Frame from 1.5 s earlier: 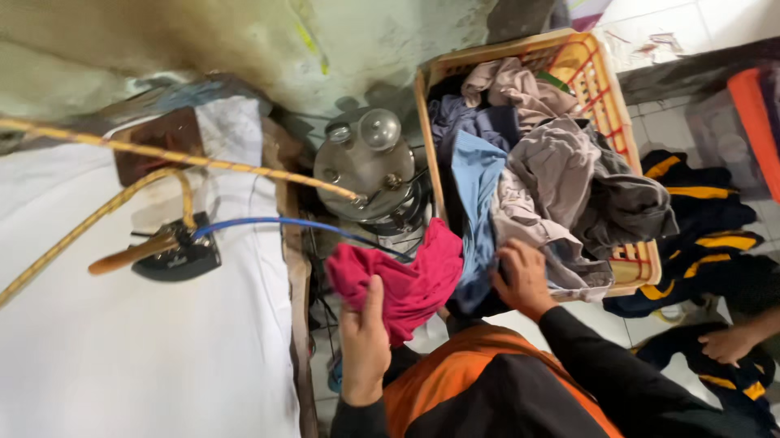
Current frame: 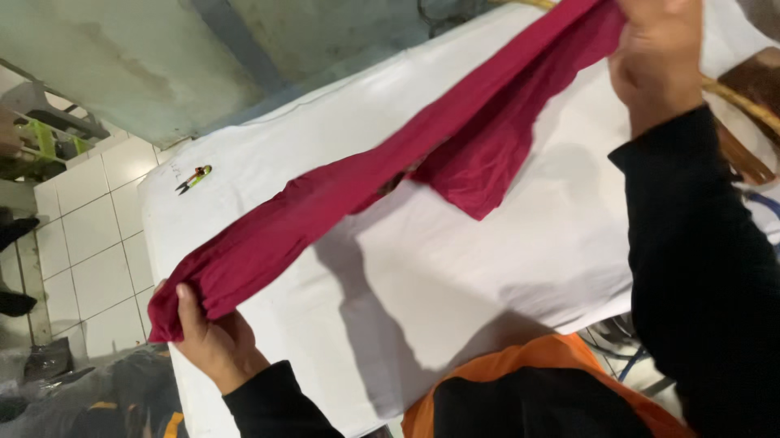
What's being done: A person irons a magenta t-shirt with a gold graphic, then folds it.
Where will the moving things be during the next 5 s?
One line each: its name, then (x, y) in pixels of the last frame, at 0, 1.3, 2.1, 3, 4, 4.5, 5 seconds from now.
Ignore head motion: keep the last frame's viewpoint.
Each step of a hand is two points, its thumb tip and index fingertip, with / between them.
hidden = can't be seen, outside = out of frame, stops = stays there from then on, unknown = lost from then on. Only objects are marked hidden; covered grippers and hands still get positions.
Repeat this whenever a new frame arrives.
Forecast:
magenta t-shirt with gold graphic: (402, 164) (448, 210) (449, 196) (400, 275) (421, 291) (418, 290) (494, 308)
left hand: (186, 291)/(176, 282) (406, 332)/(399, 326) (463, 274)/(473, 246) (169, 303)/(142, 294) (447, 247)/(433, 252) (401, 294)/(387, 289) (352, 351)/(342, 335)

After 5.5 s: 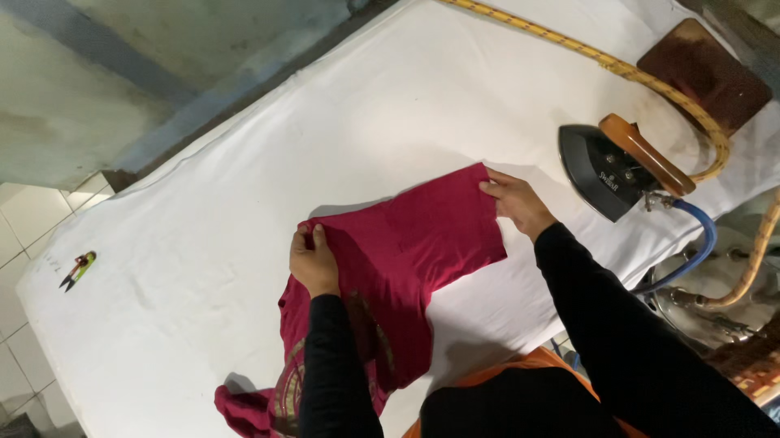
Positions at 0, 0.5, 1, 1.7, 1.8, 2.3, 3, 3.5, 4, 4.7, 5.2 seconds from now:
magenta t-shirt with gold graphic: (372, 292) (360, 287) (362, 277) (375, 280) (375, 281) (347, 277) (362, 283) (354, 301) stops
black steam iron with wooden handle: (615, 167) (615, 167) (615, 167) (615, 167) (615, 167) (615, 167) (615, 167) (615, 167) (607, 176) (398, 209) (485, 177)
left hand: (319, 234)/(311, 236) (465, 233)/(457, 209) (457, 241)/(447, 212) (385, 211)/(375, 193) (386, 211)/(371, 200) (430, 211)/(435, 209) (473, 265)/(445, 223) (526, 280)/(509, 229) (507, 272)/(488, 233) (312, 238)/(299, 228) (386, 230)/(360, 204)
right hand: (476, 188)/(478, 174) (487, 210)/(491, 179) (497, 259)/(501, 264) (454, 203)/(466, 169) (429, 226)/(434, 189) (437, 220)/(436, 188) (450, 211)/(455, 176) (582, 204)/(602, 167) (621, 189)/(629, 138) (406, 210)/(411, 203) (493, 188)/(492, 176)

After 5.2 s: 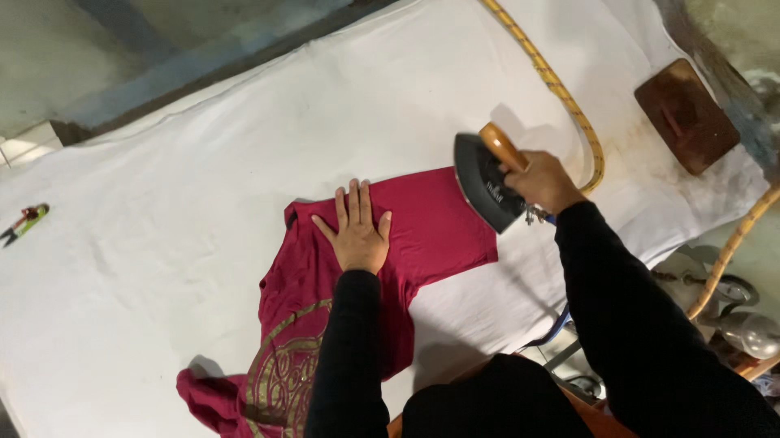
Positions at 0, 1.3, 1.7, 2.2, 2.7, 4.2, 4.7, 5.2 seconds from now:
magenta t-shirt with gold graphic: (323, 292) (323, 292) (349, 288) (333, 313) (359, 297) (394, 296) (285, 410) (311, 359)
black steam iron with wooden handle: (494, 180) (566, 200) (572, 206) stops
left hand: (389, 221)/(365, 191) (573, 238)/(589, 191) (232, 399)/(183, 405) outside outside (365, 231)/(354, 227) unknown
right hand: (504, 190)/(502, 179) (587, 184)/(598, 171) (570, 246)/(562, 240) (274, 307)/(267, 302) (420, 284)/(406, 290) (538, 325)/(560, 321) (499, 347)/(520, 347) (484, 338)/(480, 329)

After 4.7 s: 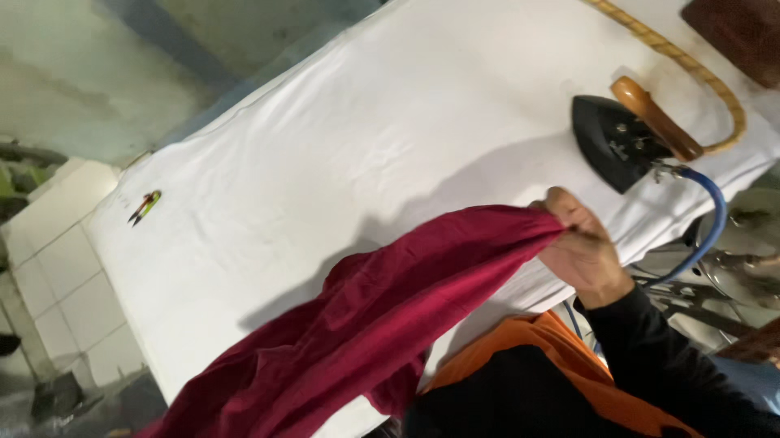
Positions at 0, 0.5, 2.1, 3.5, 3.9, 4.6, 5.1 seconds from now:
magenta t-shirt with gold graphic: (353, 328) (371, 309) (373, 397) (380, 261) (378, 255) (397, 241) (373, 240)
right hand: (542, 234)/(562, 230) (537, 268)/(533, 261) (650, 237)/(631, 243) (501, 215)/(503, 213) (497, 218)/(503, 214) (479, 146)/(484, 138) (453, 169)/(462, 136)

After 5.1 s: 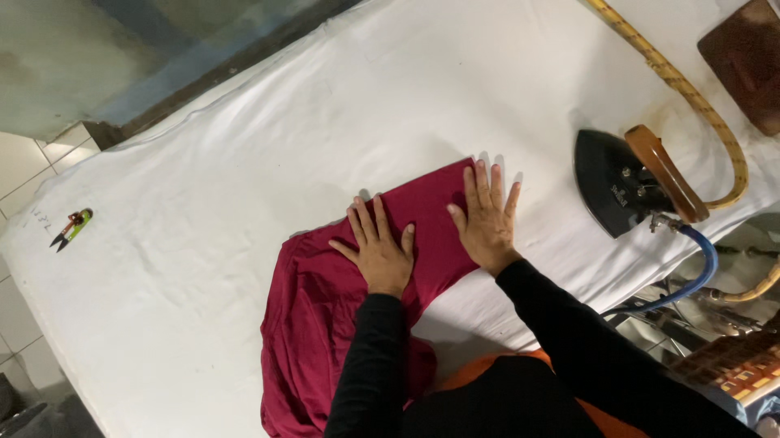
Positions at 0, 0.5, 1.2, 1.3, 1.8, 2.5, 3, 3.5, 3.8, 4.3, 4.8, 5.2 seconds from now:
black steam iron with wooden handle: (629, 181) (629, 181) (629, 181) (629, 181) (629, 181) (623, 203) (444, 272) (422, 199) (485, 276) (587, 163) (617, 158) (602, 175)
left hand: (413, 235)/(384, 205) (439, 232)/(424, 202) (491, 216)/(475, 184) (490, 215)/(474, 184) (522, 234)/(482, 188) (404, 259)/(392, 235) (330, 229)/(322, 234) (359, 238)/(360, 228) (370, 247)/(370, 222) (387, 249)/(378, 221) (628, 187)/(662, 133) (570, 227)/(554, 179)
right hand: (447, 217)/(459, 180) (453, 250)/(461, 210) (496, 268)/(497, 260) (494, 270)/(490, 263) (535, 271)/(544, 241) (636, 229)/(636, 183) (459, 290)/(464, 272) (440, 214)/(444, 200) (509, 291)/(509, 277) (596, 169)/(597, 153) (633, 133)/(630, 116) (649, 113)/(644, 98)

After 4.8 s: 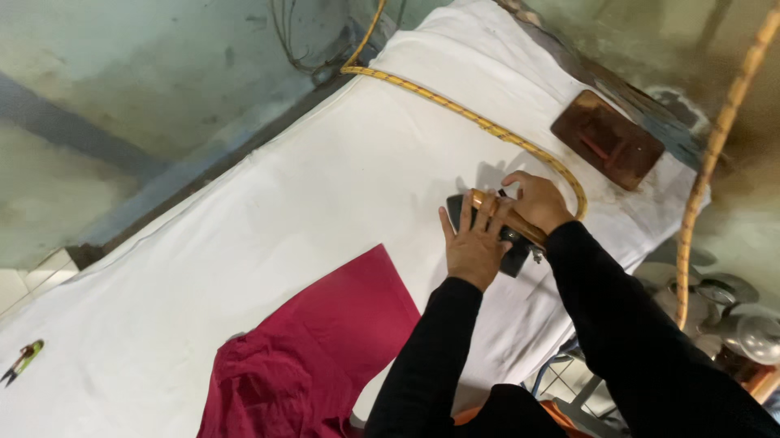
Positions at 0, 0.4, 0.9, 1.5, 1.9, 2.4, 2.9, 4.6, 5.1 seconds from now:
magenta t-shirt with gold graphic: (311, 347) (311, 347) (284, 427) outside outside outside (320, 416) (237, 321) hidden
black steam iron with wooden handle: (497, 229) (489, 256) (489, 256) (489, 256) (489, 256) (489, 256) (489, 256) (489, 256) hidden
left hand: (503, 254)/(511, 210) (458, 297)/(433, 259) (281, 375)/(273, 372) outside unknown
right hand: (507, 206)/(503, 192) (496, 196)/(489, 185) (353, 430)/(350, 425) outside outside outside (270, 433)/(261, 436) unknown

